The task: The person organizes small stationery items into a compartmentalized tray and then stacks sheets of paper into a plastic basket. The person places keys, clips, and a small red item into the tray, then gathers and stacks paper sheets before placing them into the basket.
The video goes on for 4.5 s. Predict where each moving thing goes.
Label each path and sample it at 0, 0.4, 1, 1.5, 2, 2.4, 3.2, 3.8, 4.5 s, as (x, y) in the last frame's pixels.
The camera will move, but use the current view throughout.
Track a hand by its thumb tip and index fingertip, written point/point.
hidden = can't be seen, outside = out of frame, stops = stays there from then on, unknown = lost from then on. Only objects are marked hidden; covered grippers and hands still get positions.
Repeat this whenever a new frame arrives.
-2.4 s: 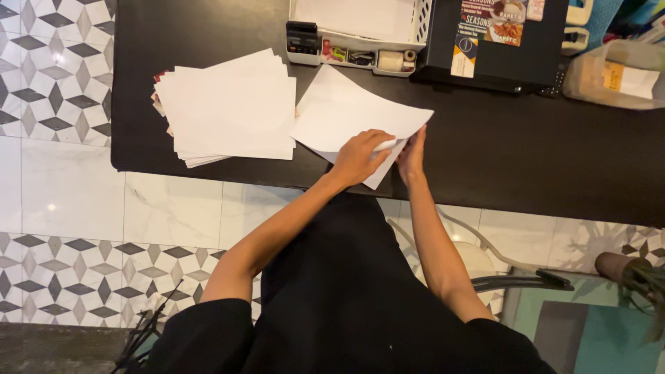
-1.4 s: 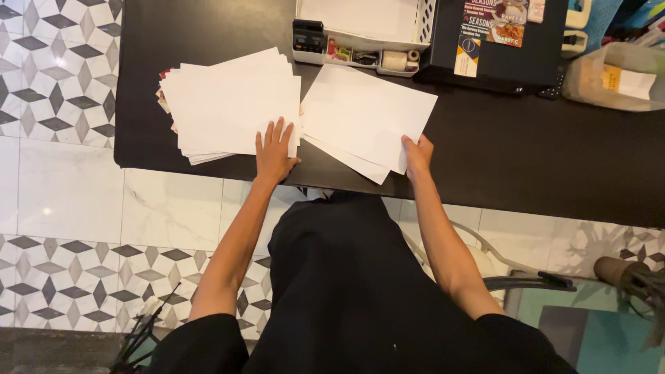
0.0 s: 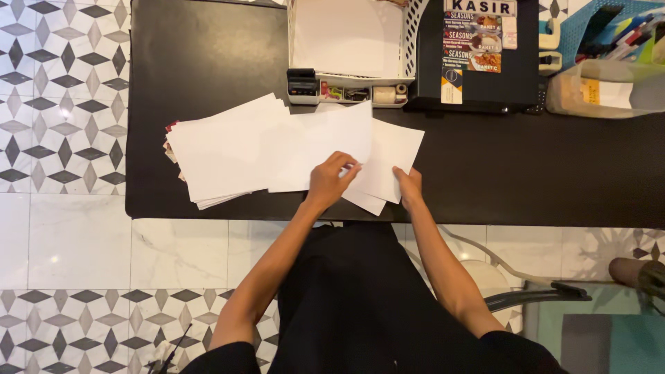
stack of white paper sheets: (376, 158) (361, 158) (359, 156) (364, 152) (367, 153) (366, 152) (379, 158) (362, 153) (359, 154)
white paper sheet: (317, 148) (350, 152) (359, 156) hidden hidden hidden hidden hidden hidden
white paper sheet: (229, 154) (229, 154) (229, 154) (229, 154) (236, 154) (234, 155) (329, 155) (362, 151) hidden
left hand: (359, 168)/(354, 164) (389, 183)/(386, 179) (375, 191)/(374, 181) (295, 186)/(285, 156) (287, 175)/(285, 175) (287, 171)/(281, 171) (368, 165)/(365, 160) (382, 186)/(388, 181) (328, 180)/(329, 168)
right hand: (395, 168)/(394, 166) (399, 165)/(393, 166) (392, 170)/(394, 166) (399, 165)/(399, 161) (403, 166)/(401, 164) (402, 165)/(401, 162) (399, 165)/(397, 163) (424, 159)/(400, 160) (397, 168)/(394, 165)

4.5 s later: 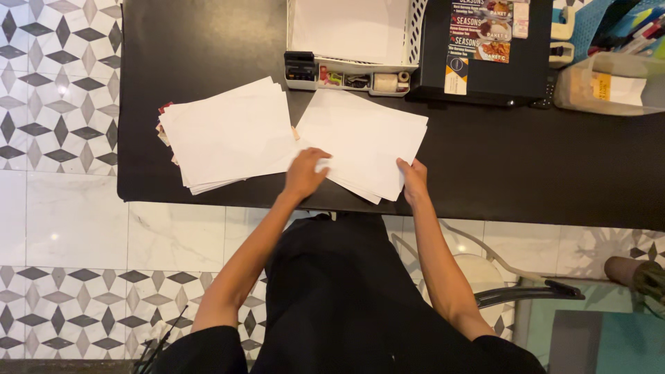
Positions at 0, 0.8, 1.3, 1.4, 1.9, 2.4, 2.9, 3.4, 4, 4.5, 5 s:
stack of white paper sheets: (361, 143) (360, 143) (358, 143) (359, 142) (378, 147) (357, 142) (357, 145) (367, 146) (371, 126) (363, 114) (367, 100)
white paper sheet: (229, 138) (229, 139) (231, 136) (245, 140) (322, 137) (358, 138) (358, 145) hidden hidden hidden hidden
left hand: (327, 170)/(328, 157) (288, 169)/(285, 153) (286, 148)/(285, 147) (296, 144)/(294, 142) (364, 156)/(360, 153) (392, 176)/(389, 172) (379, 192)/(377, 180) (324, 144)/(309, 122) (309, 121)/(298, 111) (312, 117)/(307, 110) (301, 110)/(299, 106)
right hand: (398, 160)/(396, 156) (398, 159)/(396, 157) (396, 158)/(393, 156) (396, 158)/(393, 156) (396, 159)/(393, 157) (400, 158)/(393, 157) (395, 162)/(393, 157) (405, 155)/(404, 148) (413, 139)/(409, 127) (419, 121)/(417, 106) (414, 115)/(416, 109)

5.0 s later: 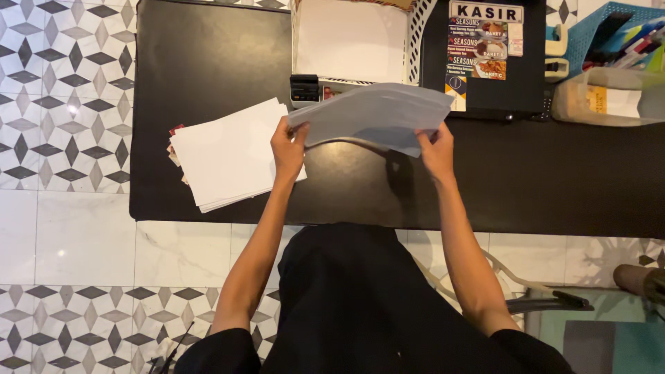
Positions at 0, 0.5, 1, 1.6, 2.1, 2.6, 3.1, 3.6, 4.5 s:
stack of white paper sheets: (370, 116) (368, 126) (371, 132) (369, 137) (366, 142) (362, 139) (365, 110) (383, 52) (345, 34)
left hand: (307, 127)/(304, 123) (322, 126)/(315, 117) (317, 132)/(313, 126) (311, 140)/(308, 133) (309, 145)/(306, 141) (308, 153)/(306, 147) (301, 126)/(298, 124) (302, 85)/(294, 68) (299, 44)/(299, 34)
right hand: (417, 129)/(418, 124) (413, 131)/(417, 127) (421, 140)/(421, 135) (422, 141)/(418, 142) (417, 153)/(413, 148) (410, 156)/(411, 149) (416, 138)/(413, 131) (434, 83)/(432, 74) (392, 59)/(392, 55)

